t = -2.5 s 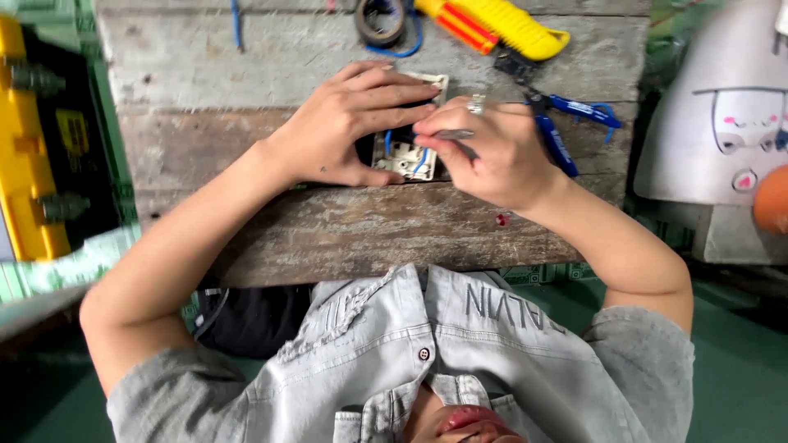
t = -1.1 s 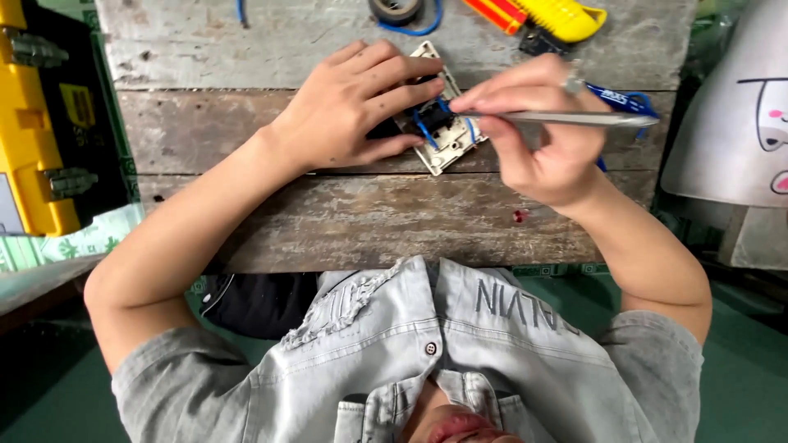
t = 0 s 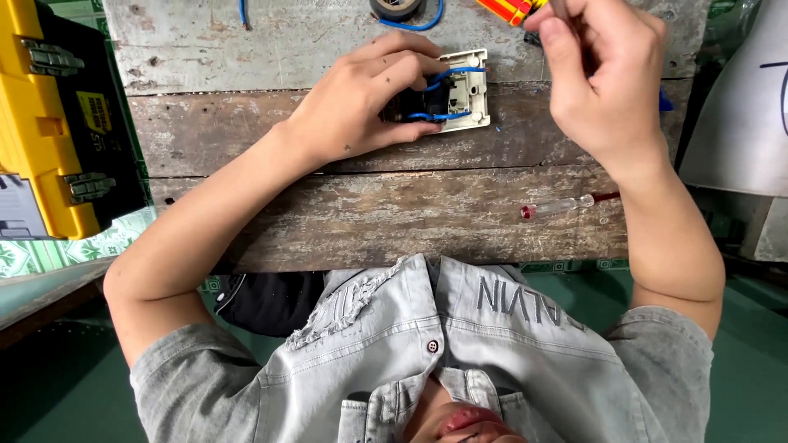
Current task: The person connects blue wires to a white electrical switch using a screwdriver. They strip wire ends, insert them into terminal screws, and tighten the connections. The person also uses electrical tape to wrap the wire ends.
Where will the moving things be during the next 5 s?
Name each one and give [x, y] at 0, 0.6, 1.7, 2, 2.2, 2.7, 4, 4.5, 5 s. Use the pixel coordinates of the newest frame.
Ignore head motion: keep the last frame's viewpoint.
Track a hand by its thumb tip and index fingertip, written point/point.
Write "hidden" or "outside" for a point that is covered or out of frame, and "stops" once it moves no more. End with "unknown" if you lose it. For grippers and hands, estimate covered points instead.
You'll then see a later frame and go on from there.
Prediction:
silver metal screwdriver shaft: [560, 10] [532, 67] hidden hidden hidden [531, 145] stops
left hand: [440, 125]/[431, 81] [434, 129]/[399, 94] [400, 130]/[411, 115] [417, 139]/[381, 128] [397, 105]/[418, 90] [424, 106]/[404, 109] [415, 132]/[416, 98] [422, 116]/[421, 69] [418, 104]/[416, 68]
right hand: [548, 16]/[540, 34] [532, 78]/[543, 92] [466, 117]/[454, 104] [472, 114]/[454, 101] [461, 116]/[456, 102] [436, 104]/[433, 85] [439, 102]/[436, 93] [448, 93]/[441, 72] [435, 117]/[435, 77]

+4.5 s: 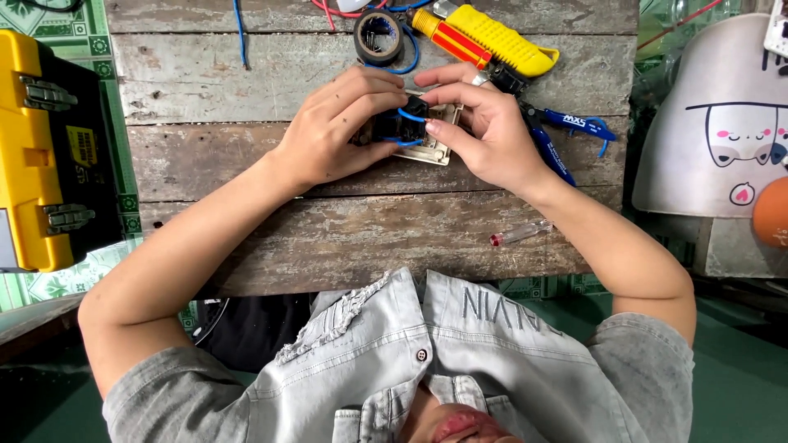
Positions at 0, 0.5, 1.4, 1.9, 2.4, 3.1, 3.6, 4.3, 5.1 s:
white electrical switch with blue wires: [414, 127] [408, 128] [404, 118] [408, 109] [415, 107] [416, 110] [417, 110] [422, 118] [415, 127]
left hand: [407, 140]/[405, 101] [402, 133]/[401, 102] [418, 148]/[407, 83] [404, 140]/[392, 100] [399, 153]/[401, 111] [392, 145]/[405, 116] [394, 151]/[400, 123] [401, 155]/[421, 125] [402, 154]/[414, 113]
right hand: [428, 123]/[421, 106] [417, 143]/[416, 109] [433, 108]/[438, 88] [431, 120]/[436, 93] [427, 123]/[425, 112] [422, 123]/[426, 113] [420, 122]/[461, 116] [426, 132]/[443, 117] [424, 138]/[439, 100]

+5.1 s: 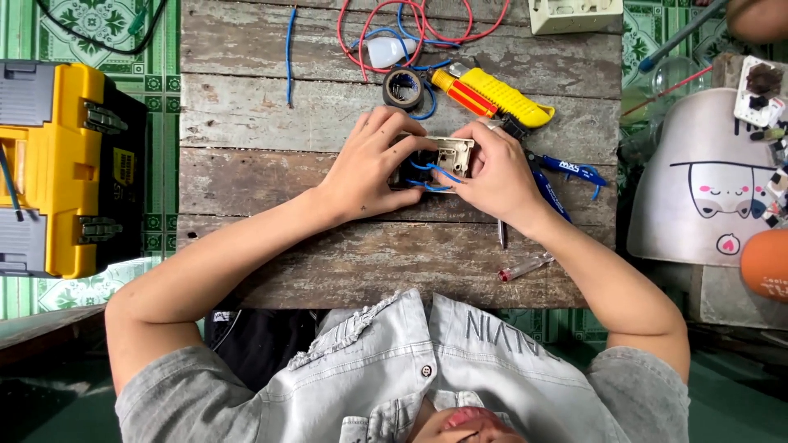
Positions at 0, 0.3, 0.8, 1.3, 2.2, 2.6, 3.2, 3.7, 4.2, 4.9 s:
silver metal screwdriver shaft: [500, 203] [500, 203] [504, 198] [507, 194] [496, 187] [497, 166] [509, 146] [520, 168] [482, 153] [506, 135]
right hand: [438, 173]/[453, 141] [432, 176]/[451, 139] [438, 176]/[454, 132] [491, 163]/[491, 147] [495, 155]/[486, 126] [505, 133]/[503, 124] [517, 133]/[532, 107] [505, 166]/[520, 163] [467, 161]/[482, 152] [512, 125]/[503, 107]

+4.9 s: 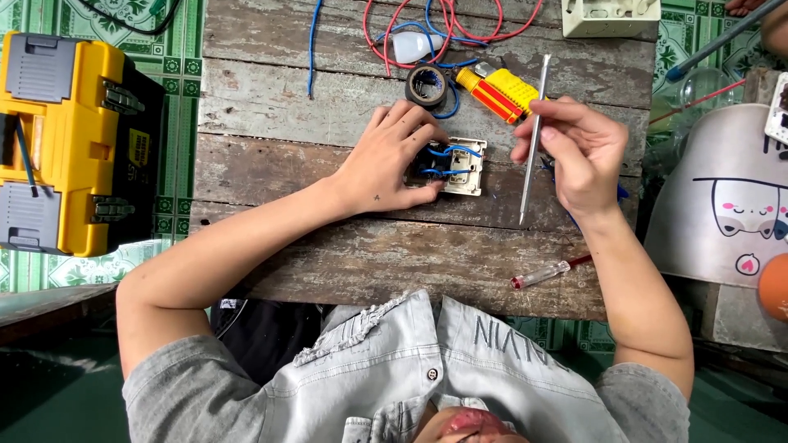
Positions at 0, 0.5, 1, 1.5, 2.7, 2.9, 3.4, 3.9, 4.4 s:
silver metal screwdriver shaft: [534, 139] [600, 96] [615, 136] [592, 126] [544, 134] [546, 133] [539, 133] [539, 133] [555, 132]
black electrical tape roll: [426, 86] [426, 86] [426, 86] [426, 86] [421, 92] [409, 108] [381, 130] [385, 129] [391, 131]
short curved blue wire: [453, 113] [453, 113] [453, 113] [453, 113] [453, 113] [435, 125] [395, 156] [397, 162] [397, 162]
left hand: [439, 187]/[442, 144] [441, 191]/[443, 142] [444, 215]/[451, 125] [406, 139]/[425, 109] [414, 108]/[428, 96] [395, 115]/[410, 113] [377, 116]/[379, 117] [385, 124]/[386, 124] [384, 113]/[385, 126]
right hand: [539, 129]/[532, 109] [572, 107]/[554, 105] [630, 98]/[597, 91] [587, 107]/[578, 106] [556, 124]/[541, 118] [559, 122]/[542, 115] [552, 122]/[538, 116] [551, 121]/[536, 115] [551, 121]/[530, 116]

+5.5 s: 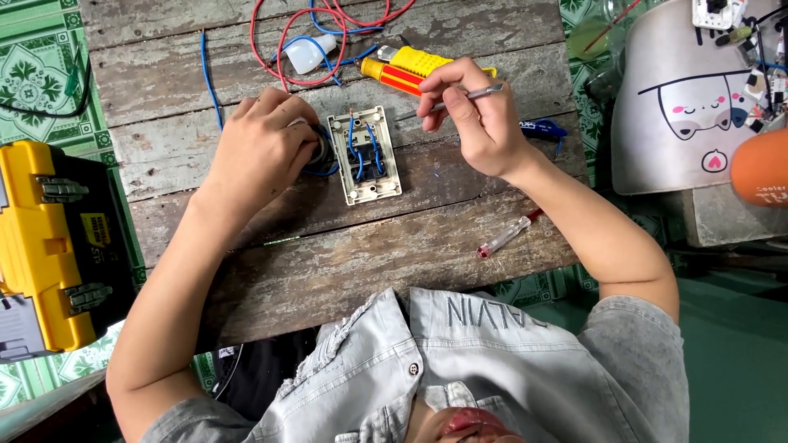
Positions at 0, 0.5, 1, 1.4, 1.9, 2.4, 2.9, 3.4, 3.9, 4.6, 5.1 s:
silver metal screwdriver shaft: [453, 101] [450, 103] [450, 104] [452, 102] [441, 108] [458, 104] [466, 119] [437, 143] [437, 141] [433, 133] [472, 98]
black electrical tape roll: [313, 149] [312, 150] [313, 149] [313, 150] [306, 156] [291, 155] [288, 156] [268, 139] stops
left hand: [317, 141]/[307, 142] [312, 141]/[306, 146] [313, 144]/[319, 144] [320, 145]/[313, 148] [309, 147]/[306, 155] [305, 144]/[294, 152] [304, 133]/[291, 143] [359, 180]/[355, 173] [353, 172]/[350, 166] [354, 173]/[349, 154] [397, 201]/[347, 163]
right hand: [442, 94]/[424, 91] [441, 95]/[422, 93] [442, 96]/[423, 93] [442, 96]/[424, 91] [443, 98]/[426, 93] [471, 87]/[457, 80] [489, 103]/[467, 99] [448, 130]/[439, 129] [449, 134]/[436, 137] [418, 138]/[428, 129] [460, 97]/[469, 80]

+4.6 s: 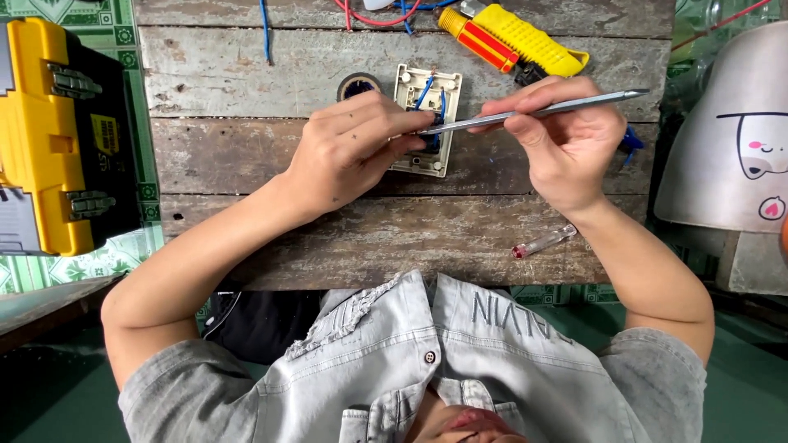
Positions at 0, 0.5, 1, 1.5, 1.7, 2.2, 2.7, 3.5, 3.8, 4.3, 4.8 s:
white electrical switch with blue wires: [424, 121] [425, 120] [436, 129] [435, 137] [434, 138] [432, 138] [430, 138] [430, 139] [430, 139] [430, 138] [439, 137]
silver metal screwdriver shaft: [529, 113] [584, 82] [593, 84] [538, 110] [525, 118] [506, 130] [500, 128] [493, 132] [483, 139] [471, 139] [483, 144]
left hand: [424, 139]/[427, 117] [449, 178]/[409, 124] [395, 165]/[430, 101] [422, 155]/[443, 81] [422, 156]/[443, 82] [420, 156]/[446, 90] [424, 156]/[448, 101] [422, 154]/[447, 106] [424, 153]/[446, 108] [421, 156]/[446, 107] [430, 150]/[456, 102]
right hand: [511, 116]/[523, 107] [572, 78]/[586, 59] [577, 80]/[586, 59] [509, 116]/[514, 90] [492, 126]/[497, 102] [469, 139]/[488, 121] [447, 143]/[477, 111] [465, 142]/[496, 129] [454, 149]/[473, 140] [447, 149]/[448, 127] [447, 151]/[452, 149]

